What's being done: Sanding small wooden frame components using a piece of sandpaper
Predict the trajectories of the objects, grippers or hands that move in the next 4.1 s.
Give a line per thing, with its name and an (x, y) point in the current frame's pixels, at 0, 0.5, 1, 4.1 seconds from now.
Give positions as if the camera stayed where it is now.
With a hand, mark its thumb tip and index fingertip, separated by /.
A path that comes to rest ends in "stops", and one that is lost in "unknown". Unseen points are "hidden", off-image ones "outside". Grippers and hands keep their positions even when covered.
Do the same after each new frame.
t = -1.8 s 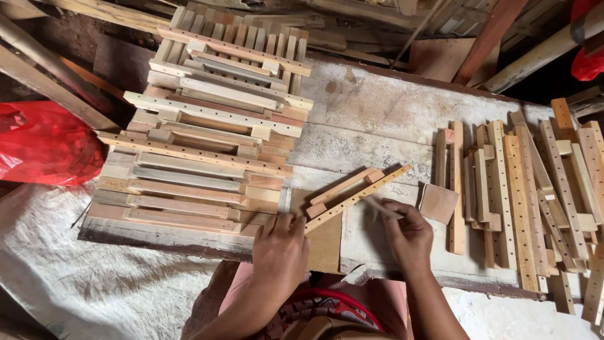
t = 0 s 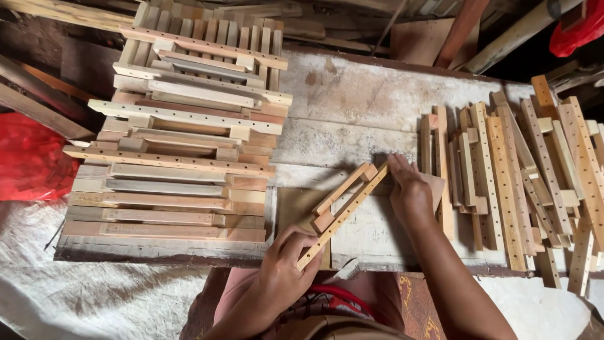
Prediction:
yellowish drilled wooden frame piece with handle: (343, 211) (341, 204) (341, 206) (339, 192)
small piece of sandpaper: (393, 162) hidden hidden (341, 202)
left hand: (320, 247)/(315, 243) (319, 246)/(313, 243) (317, 245)/(311, 238) (318, 237)/(313, 221)
right hand: (403, 184)/(397, 160) (391, 199)/(373, 174) (363, 210)/(352, 192) (340, 230)/(339, 211)

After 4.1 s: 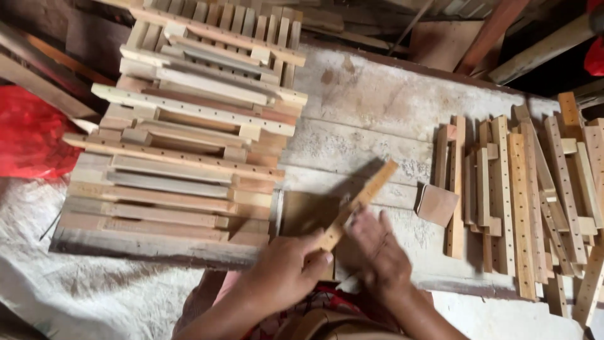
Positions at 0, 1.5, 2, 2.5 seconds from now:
yellowish drilled wooden frame piece with handle: (355, 207) (343, 222) (340, 225) (339, 226)
left hand: (330, 253)/(325, 234) (335, 238)/(340, 222) (332, 235)/(338, 222) (327, 239)/(335, 232)
right hand: (351, 245)/(354, 227) (383, 204)/(376, 188) (372, 199)/(374, 180) (368, 222)/(362, 195)

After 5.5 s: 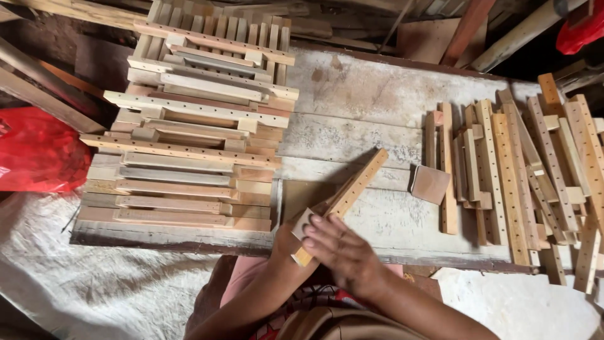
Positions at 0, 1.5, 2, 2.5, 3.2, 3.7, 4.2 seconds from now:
yellowish drilled wooden frame piece with handle: (343, 203) (327, 206) (225, 199) (190, 170) stops
small piece of sandpaper: (306, 225) (397, 159) (326, 192) (275, 180) (348, 179) (489, 207) (528, 224)
left hand: (324, 232)/(319, 232) (324, 224)/(324, 219) (193, 199)/(200, 206) (161, 167)/(141, 175) (208, 176)/(188, 170) (446, 220)/(448, 202) (499, 235)/(513, 218)
right hand: (336, 239)/(329, 224) (402, 172)/(398, 155) (328, 199)/(321, 189) (273, 179)/(263, 170) (355, 188)/(353, 177) (498, 227)/(507, 213) (532, 236)/(531, 235)

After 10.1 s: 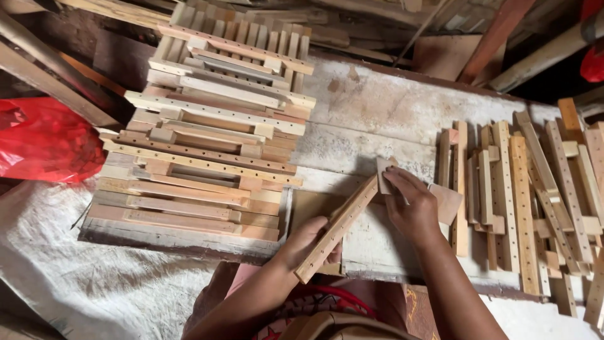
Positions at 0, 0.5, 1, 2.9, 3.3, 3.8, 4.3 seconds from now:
brownish drilled wooden frame piece with handle: (338, 227) (350, 204) (351, 220) (352, 217) (354, 213) (348, 211) (346, 211)
small piece of sandpaper: (386, 176) (309, 265) hidden hidden (377, 207) hidden hidden
left hand: (331, 222)/(345, 237) (330, 226)/(338, 230) (343, 236)/(344, 238) (338, 205)/(345, 213) (340, 201)/(351, 202) (333, 202)/(343, 204) (333, 199)/(344, 201)
right hand: (391, 194)/(387, 174) (335, 277)/(321, 253) (382, 189)/(373, 177) (383, 213)/(357, 208) (378, 215)/(360, 200) (382, 193)/(364, 175) (371, 198)/(361, 174)

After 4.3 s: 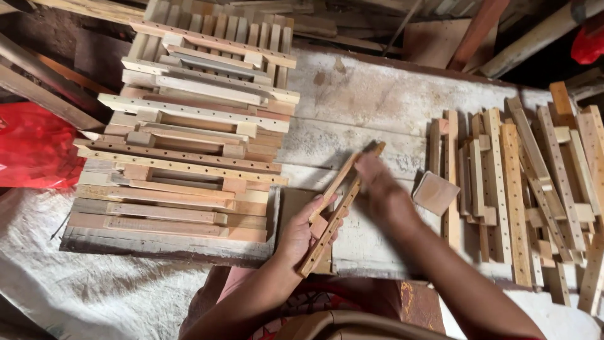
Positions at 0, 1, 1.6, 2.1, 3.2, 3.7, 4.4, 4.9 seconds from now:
small piece of sandpaper: hidden (363, 149) hidden hidden (382, 154) (371, 158) (377, 180) (366, 172)
left hand: (325, 197)/(337, 198) (319, 194)/(334, 196) (321, 196)/(333, 205) (320, 200)/(333, 209) (326, 192)/(334, 218) (320, 202)/(343, 210) (338, 219)/(348, 221) (341, 224)/(346, 225)
right hand: (365, 195)/(354, 170) (368, 176)/(353, 159) (338, 213)/(311, 194) (343, 209)/(326, 194) (391, 180)/(374, 165) (380, 190)/(358, 172) (375, 181)/(372, 165) (375, 206)/(360, 188)

